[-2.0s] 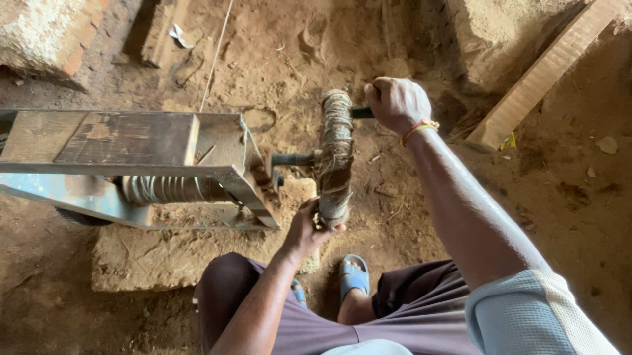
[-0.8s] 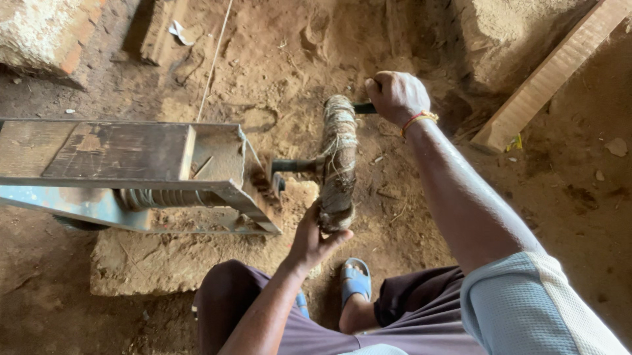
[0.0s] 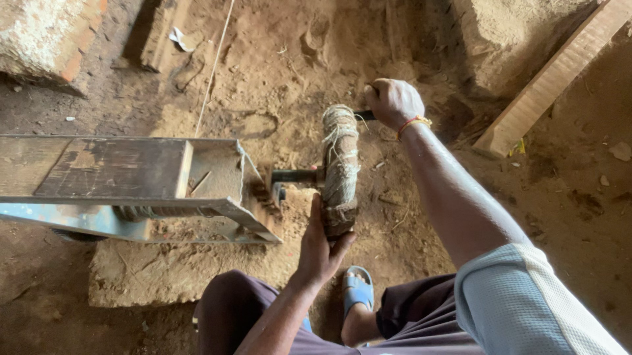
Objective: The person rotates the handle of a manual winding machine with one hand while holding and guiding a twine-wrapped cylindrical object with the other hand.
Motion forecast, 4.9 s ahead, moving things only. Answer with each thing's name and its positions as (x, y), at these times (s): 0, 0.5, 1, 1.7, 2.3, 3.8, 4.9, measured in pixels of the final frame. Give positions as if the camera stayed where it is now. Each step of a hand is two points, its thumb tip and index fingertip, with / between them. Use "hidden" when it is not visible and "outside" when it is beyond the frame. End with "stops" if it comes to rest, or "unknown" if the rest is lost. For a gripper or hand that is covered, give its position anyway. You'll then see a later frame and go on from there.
twine-wrapped winch wheel with crank handle: (341, 171) (339, 165) (335, 171) (328, 175) (327, 176) (331, 174) (334, 172)
left hand: (353, 232)/(314, 193) (354, 214)/(320, 180) (351, 206)/(315, 175) (347, 188)/(309, 151) (349, 170)/(312, 134) (349, 130)/(323, 118) (352, 112)/(335, 114)
right hand: (367, 87)/(373, 96) (368, 83)/(376, 94) (353, 122)/(363, 111) (347, 132)/(352, 118) (347, 137)/(351, 122) (350, 162)/(353, 140) (351, 179)/(352, 158)

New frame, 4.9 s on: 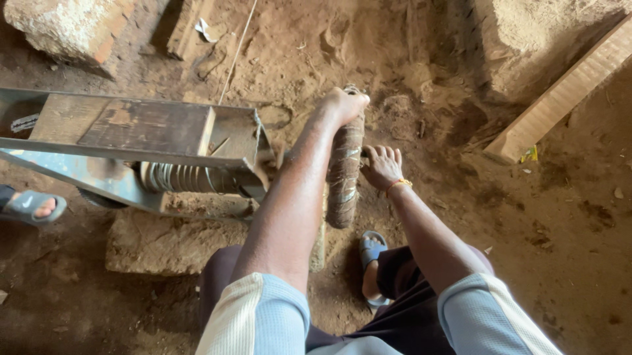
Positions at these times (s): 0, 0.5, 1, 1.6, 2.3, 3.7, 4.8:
left hand: (366, 100)/(350, 103) (361, 102)/(341, 94) (356, 132)/(348, 93) (359, 116)/(348, 94) (358, 110)/(352, 104) (362, 140)/(355, 119) (360, 122)/(353, 105)
right hand: (361, 169)/(364, 149) (358, 167)/(362, 151) (355, 174)/(364, 160) (356, 186)/(361, 168) (354, 188)/(361, 186) (354, 199)/(363, 194) (349, 234)/(367, 211)

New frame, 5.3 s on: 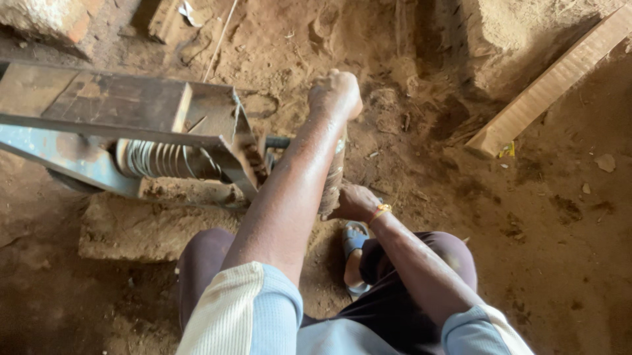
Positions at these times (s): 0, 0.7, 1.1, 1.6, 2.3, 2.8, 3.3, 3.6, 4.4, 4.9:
left hand: (347, 104)/(338, 86) (272, 186)/(266, 150) (284, 181)/(281, 149) (292, 157)/(295, 148) (288, 169)/(290, 152) (360, 137)/(329, 88) (335, 118)/(332, 84) (339, 117)/(332, 85) (342, 107)/(334, 84) (342, 102)/(333, 89)
right hand: (324, 220)/(326, 189) (320, 221)/(321, 196) (317, 224)/(321, 198) (322, 224)/(321, 200) (324, 225)/(324, 204) (324, 224)/(324, 205) (326, 219)/(332, 204) (329, 221)/(335, 205) (558, 223)/(575, 216) (546, 212)/(571, 199)

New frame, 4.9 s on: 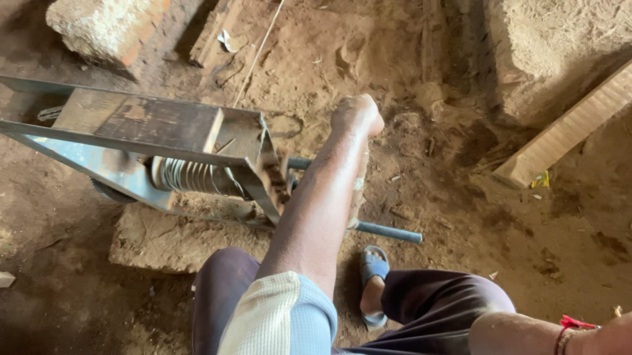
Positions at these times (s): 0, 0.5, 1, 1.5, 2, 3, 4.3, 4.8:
twine-wrapped winch wheel with crank handle: (357, 168) (358, 169) (359, 166) (357, 166) (349, 169) (350, 172) (345, 170) (343, 172)
left hand: (368, 124)/(359, 111) (370, 121)/(366, 116) (372, 120)/(363, 113) (369, 118)/(362, 109) (359, 142)/(355, 102) (368, 122)/(362, 110) outside outside
right hand: (577, 257)/(606, 245) (376, 209)/(379, 189) (372, 230)/(376, 216) (370, 228)/(374, 212) (364, 223)/(371, 208) (380, 171)/(389, 179) (381, 129)/(395, 138) (380, 124)/(394, 133)

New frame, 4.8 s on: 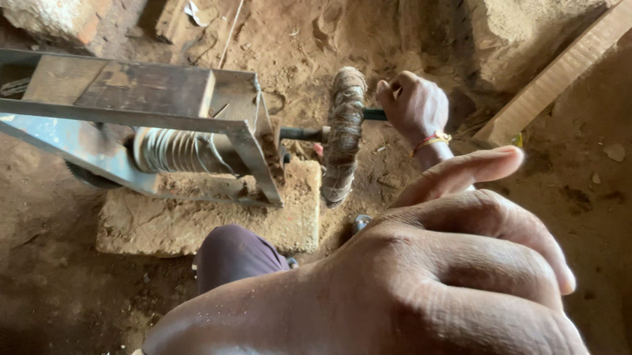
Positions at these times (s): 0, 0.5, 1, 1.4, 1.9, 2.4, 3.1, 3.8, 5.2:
left hand: (588, 347)/(517, 330) (526, 346)/(475, 343) (458, 243)/(428, 205) (362, 190)/(326, 136) (349, 199)/(348, 189) (358, 207)/(348, 181) (355, 200)/(352, 184) (352, 193)/(348, 177) (359, 178)/(343, 161)
right hand: (379, 83)/(392, 93) (381, 76)/(394, 87) (383, 66)/(396, 79) (384, 64)/(397, 76) (386, 57)/(399, 69) (386, 52)/(397, 65) (386, 49)/(396, 62) (379, 49)/(390, 59) (366, 83)/(380, 83)

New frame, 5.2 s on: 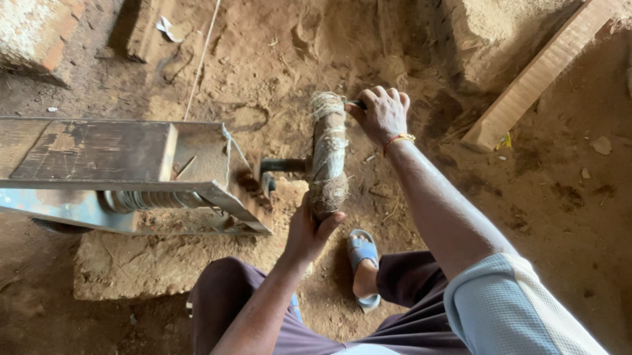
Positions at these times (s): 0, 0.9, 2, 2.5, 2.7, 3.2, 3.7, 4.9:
left hand: (343, 214)/(325, 192) (352, 157)/(332, 102) (342, 125)/(333, 91) (342, 121)/(334, 96) (346, 116)/(334, 94) (342, 108)/(335, 101) (338, 104)/(336, 100) (332, 136)/(329, 94)
right hand: (345, 107)/(360, 104) (343, 108)/(352, 106) (350, 142)/(357, 102) (350, 145)/(357, 105) (349, 148)/(357, 107) (348, 153)/(355, 116) (346, 157)/(354, 123) (343, 175)/(348, 149)

